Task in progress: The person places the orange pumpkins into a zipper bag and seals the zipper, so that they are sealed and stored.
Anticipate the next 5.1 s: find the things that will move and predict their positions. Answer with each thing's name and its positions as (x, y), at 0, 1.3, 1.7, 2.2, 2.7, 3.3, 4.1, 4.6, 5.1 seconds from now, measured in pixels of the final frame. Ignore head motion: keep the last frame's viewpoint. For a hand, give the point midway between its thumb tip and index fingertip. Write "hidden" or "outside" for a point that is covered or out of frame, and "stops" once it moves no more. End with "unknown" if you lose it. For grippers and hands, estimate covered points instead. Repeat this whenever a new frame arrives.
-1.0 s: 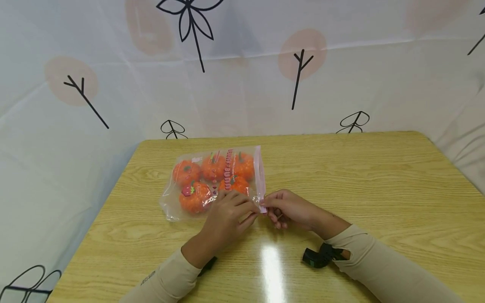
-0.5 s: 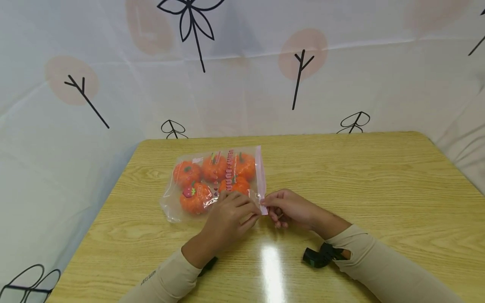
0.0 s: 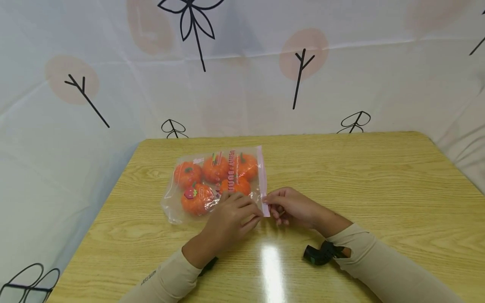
clear zipper bag of orange pumpkins: (217, 183) (224, 188) (228, 188) (233, 188) (237, 187) stops
left hand: (268, 219) (275, 235) (276, 237) (276, 242) (276, 246) stops
right hand: (273, 207) (278, 198) (280, 196) (285, 190) (291, 183) (294, 177) (296, 174) (292, 176) (293, 168)

